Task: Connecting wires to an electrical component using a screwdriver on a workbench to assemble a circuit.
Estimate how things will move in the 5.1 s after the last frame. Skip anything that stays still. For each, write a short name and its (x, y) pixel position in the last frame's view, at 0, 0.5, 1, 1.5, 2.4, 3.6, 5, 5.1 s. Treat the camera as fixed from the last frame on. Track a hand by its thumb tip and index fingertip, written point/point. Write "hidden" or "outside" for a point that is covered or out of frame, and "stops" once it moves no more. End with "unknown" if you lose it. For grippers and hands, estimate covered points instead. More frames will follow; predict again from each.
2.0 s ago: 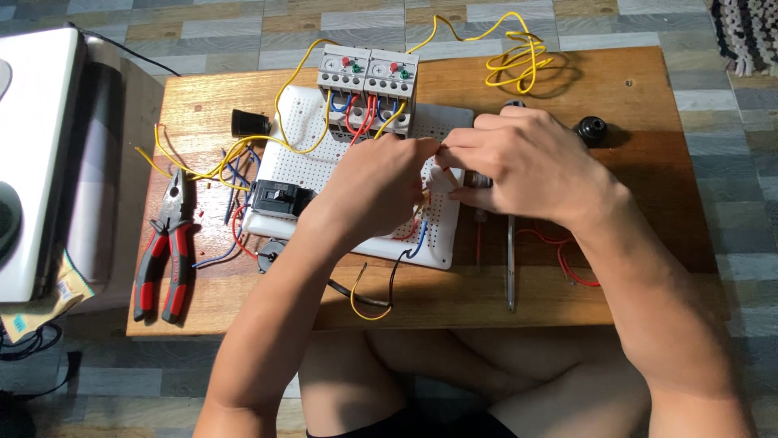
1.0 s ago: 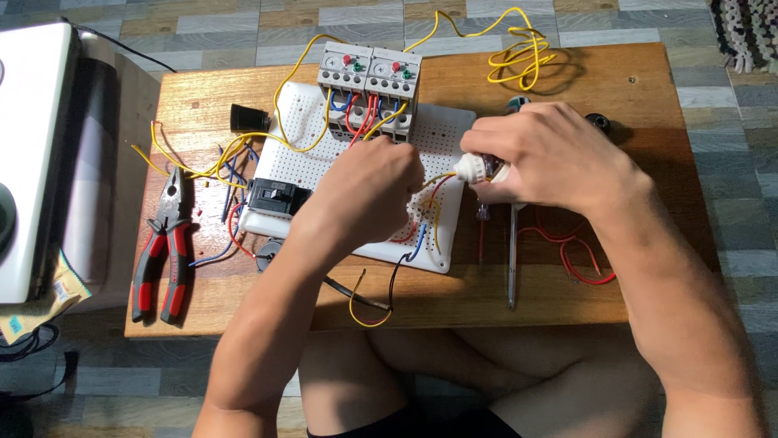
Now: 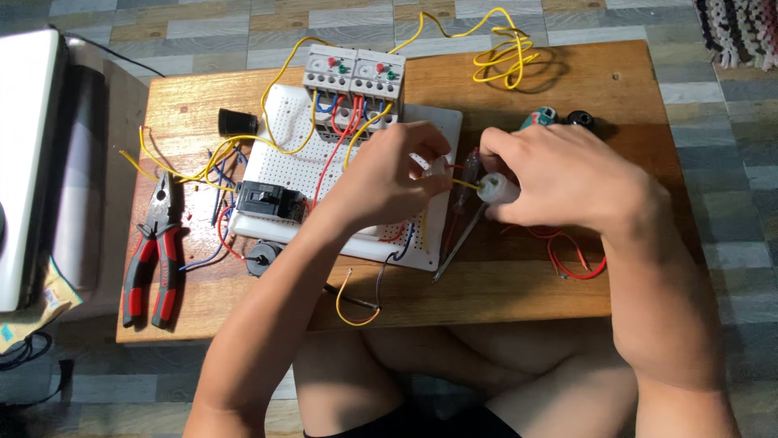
white lamp socket: (498, 189) (501, 145) (488, 143) (485, 137) (482, 137) (468, 103) stops
yellow socket wire: (464, 184) (459, 162) (457, 162) (452, 159) (448, 160) (445, 143) (441, 140) (440, 139)
red socket wire: (456, 167) hidden hidden hidden (449, 171) (453, 157) (448, 149) (447, 148)
left hand: (440, 183)/(444, 159) (435, 180)/(442, 163) (442, 174)/(448, 163) (447, 178)/(448, 176) (438, 180)/(441, 175) (444, 163)/(446, 174) (430, 160)/(441, 160) (431, 159)/(442, 160)
right hand: (505, 206)/(505, 167) (503, 173)/(484, 134) (495, 168)/(476, 136) (493, 160)/(477, 145) (506, 148)/(468, 125) (473, 155)/(470, 145) (474, 150)/(463, 155) (477, 142)/(462, 146)

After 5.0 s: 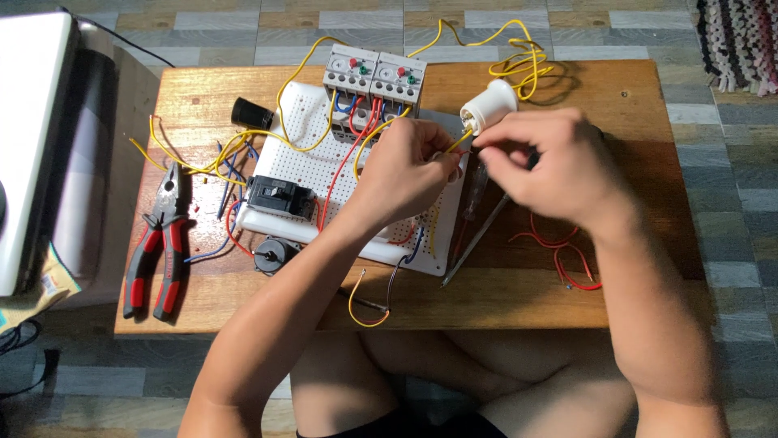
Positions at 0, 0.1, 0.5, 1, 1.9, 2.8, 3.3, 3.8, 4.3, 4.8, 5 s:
white lamp socket: (489, 106) (487, 105) (491, 107) (491, 106) (504, 127) (492, 142) (493, 143) (499, 136) (507, 127) stops
left hand: (445, 162)/(456, 163) (446, 160)/(456, 162) (450, 164)/(458, 167) (446, 164)/(458, 166) (454, 171)/(463, 169) (444, 163)/(450, 115) (446, 166)/(448, 118) (454, 160)/(457, 113) (469, 157)/(469, 147) (472, 157)/(470, 155) (471, 155)/(466, 152)
right hand: (491, 154)/(480, 158) (495, 146)/(479, 149) (485, 151)/(469, 154) (484, 153)/(471, 156) (508, 153)/(509, 100) (502, 172)/(514, 120) (504, 174)/(519, 125) (505, 166)/(512, 111) (512, 152)/(523, 102) stops

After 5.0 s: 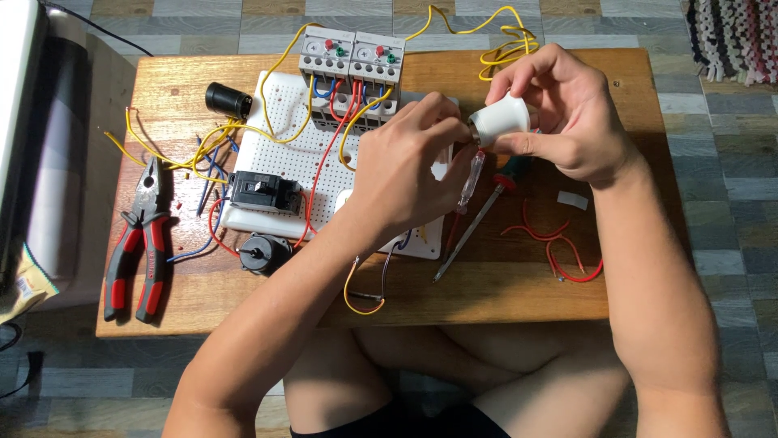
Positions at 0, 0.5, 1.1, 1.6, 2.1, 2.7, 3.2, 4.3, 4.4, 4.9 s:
white lamp socket: (500, 119) (498, 121) (499, 120) (500, 121) (499, 123) (498, 121) (497, 120) (497, 120) (495, 122) (484, 117)
white socket cap: (441, 164) hidden hidden hidden hidden (441, 150) (439, 141) (440, 141) (438, 141) (443, 136)
yellow socket wire: hidden hidden hidden hidden hidden (455, 130) (456, 131) (456, 134) (455, 135) (422, 149)
left hand: (466, 148)/(460, 145) (464, 141)/(460, 138) (467, 143)/(461, 145) (471, 140)/(460, 145) (466, 145)/(456, 147) (458, 165)/(455, 104) (410, 160)/(452, 105) (413, 169)/(418, 135) (412, 171)/(417, 132) (409, 170)/(422, 122)
right hand: (505, 147)/(521, 93) (509, 144)/(520, 94) (504, 148)/(521, 95) (505, 149)/(522, 95) (504, 151)/(523, 98) (502, 153)/(521, 95) (499, 150)/(516, 95) (498, 148)/(514, 97) (496, 151)/(511, 99) (487, 131)/(483, 97)

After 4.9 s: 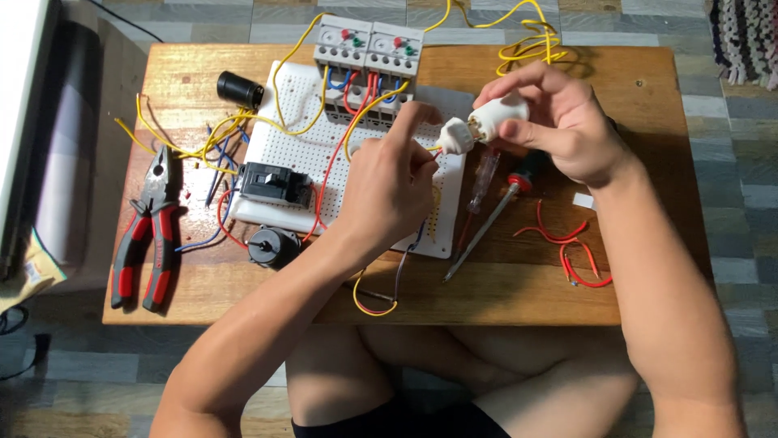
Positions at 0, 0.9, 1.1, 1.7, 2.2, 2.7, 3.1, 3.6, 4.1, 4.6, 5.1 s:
white lamp socket: (498, 118) (497, 130) (499, 130) (504, 154) (505, 157) (501, 159) (497, 158) (488, 162) (486, 166) (489, 164) (505, 135)
white socket cap: (456, 136) (452, 147) (454, 147) (462, 155) (462, 157) (458, 153) (460, 152) (443, 158) (435, 172) hidden hidden
yellow socket wire: (434, 148) (433, 154) (435, 156) hidden hidden hidden (424, 154) hidden hidden hidden (469, 146)
left hand: (420, 169)/(436, 121) (420, 169)/(456, 131) (421, 171)/(453, 128) (435, 168)/(453, 140) (432, 170)/(450, 142) (429, 168)/(451, 124) (459, 163)/(446, 108) (458, 168)/(460, 119) (447, 162)/(457, 159) (443, 161)/(450, 153) (444, 161)/(449, 149)
right hand: (501, 133)/(498, 98) (471, 156)/(468, 113) (467, 158)/(471, 123) (471, 151)/(478, 149) (467, 150)/(477, 151) (461, 143)/(480, 151) (455, 149)/(485, 151) (441, 159)/(479, 158) (451, 158)/(470, 155) (461, 171)/(470, 163) (497, 159)/(488, 124)

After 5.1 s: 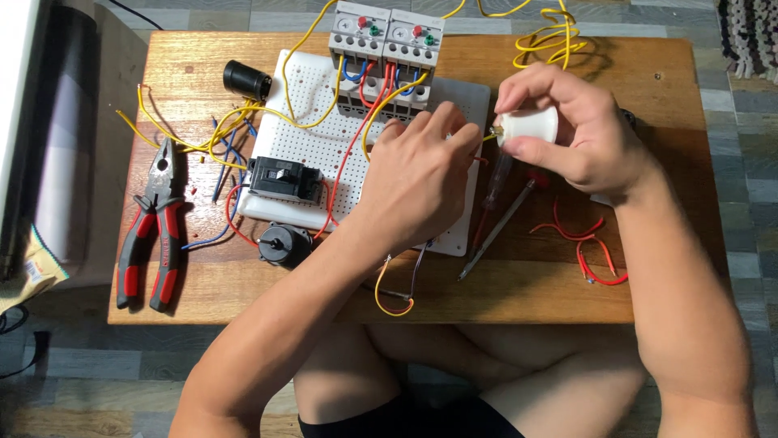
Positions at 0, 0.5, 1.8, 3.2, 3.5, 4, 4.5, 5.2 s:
white lamp socket: (526, 127) (511, 133) (518, 154) hidden (513, 166) (531, 158) (528, 160) (525, 163)
yellow socket wire: (487, 139) hidden (482, 156) (484, 156) (485, 161) stops
red socket wire: hidden hidden (482, 149) (481, 133) stops
right hand: (516, 152)/(509, 115) (501, 157)/(500, 113) (505, 150)/(491, 139) (500, 113)/(499, 123) (492, 134)/(495, 141) (511, 124)/(510, 121) (507, 110)/(504, 120) (506, 138)/(504, 129)

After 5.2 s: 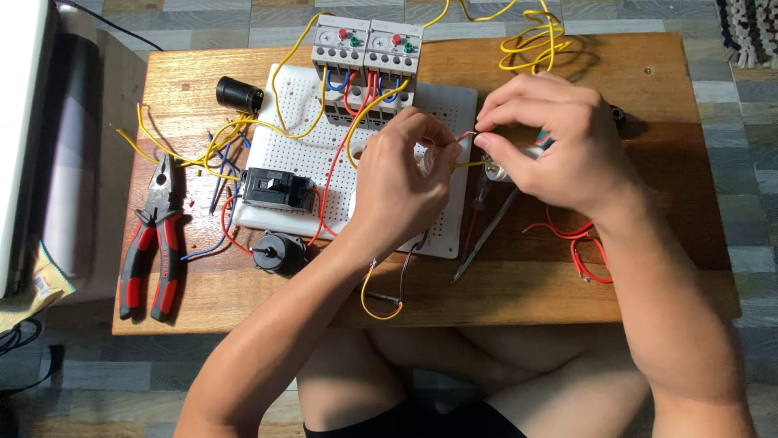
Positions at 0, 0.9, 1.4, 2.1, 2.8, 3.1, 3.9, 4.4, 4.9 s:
white lamp socket: (506, 164) (504, 168) (495, 176) (521, 150) (505, 137) (503, 141) (507, 136) (510, 139) (506, 142)
white socket cap: (424, 157) (424, 158) (428, 161) (435, 163) (444, 132) (447, 133) hidden hidden hidden
red socket wire: (464, 136) (461, 137) (464, 138) (475, 148) hidden hidden hidden hidden hidden
left hand: (451, 152)/(444, 153) (452, 152)/(445, 153) (454, 156)/(448, 152) (456, 156)/(457, 154) (462, 160)/(457, 164) (463, 161)/(458, 162) (462, 158)/(457, 156) (462, 161)/(461, 165) (467, 163)/(463, 167)
right hand: (486, 140)/(483, 132) (489, 135)/(487, 133) (473, 134)/(479, 138) (520, 172)/(502, 137) (500, 151)/(485, 126) (496, 155)/(481, 130) (503, 151)/(487, 125) (501, 150)/(486, 128) (495, 150)/(482, 136)

